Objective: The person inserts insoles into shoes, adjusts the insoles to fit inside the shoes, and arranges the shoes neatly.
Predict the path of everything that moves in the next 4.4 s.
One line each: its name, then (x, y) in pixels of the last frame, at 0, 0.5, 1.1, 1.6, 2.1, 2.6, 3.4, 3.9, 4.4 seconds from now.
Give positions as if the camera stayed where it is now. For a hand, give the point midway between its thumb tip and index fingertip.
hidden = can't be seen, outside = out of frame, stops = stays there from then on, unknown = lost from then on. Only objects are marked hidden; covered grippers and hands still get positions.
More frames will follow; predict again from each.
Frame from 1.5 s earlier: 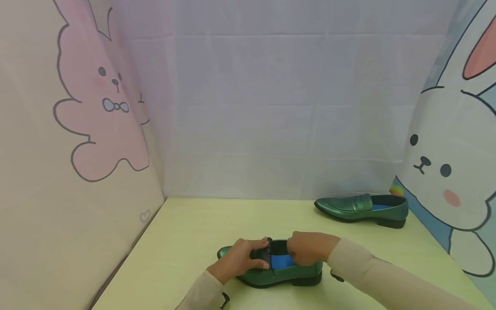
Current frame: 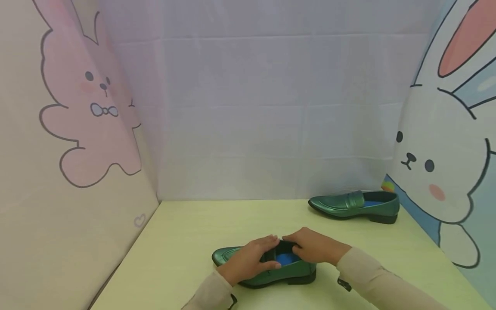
green metallic loafer: (266, 268) (267, 267) (266, 267) (266, 268) (265, 267) (265, 267) (265, 267) (276, 256) (306, 242)
left hand: (279, 252) (266, 258) (266, 260) (267, 262) (261, 259) (236, 250) (218, 243) stops
right hand: (285, 244) (283, 246) (283, 246) (283, 246) (271, 243) (259, 256) (263, 263) (275, 253) (305, 238)

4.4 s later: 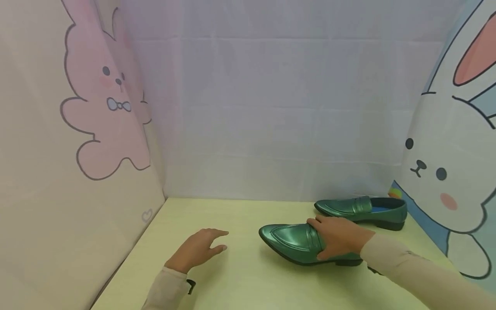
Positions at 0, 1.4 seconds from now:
green metallic loafer: (312, 245) (374, 243)
right hand: (311, 241) (374, 238)

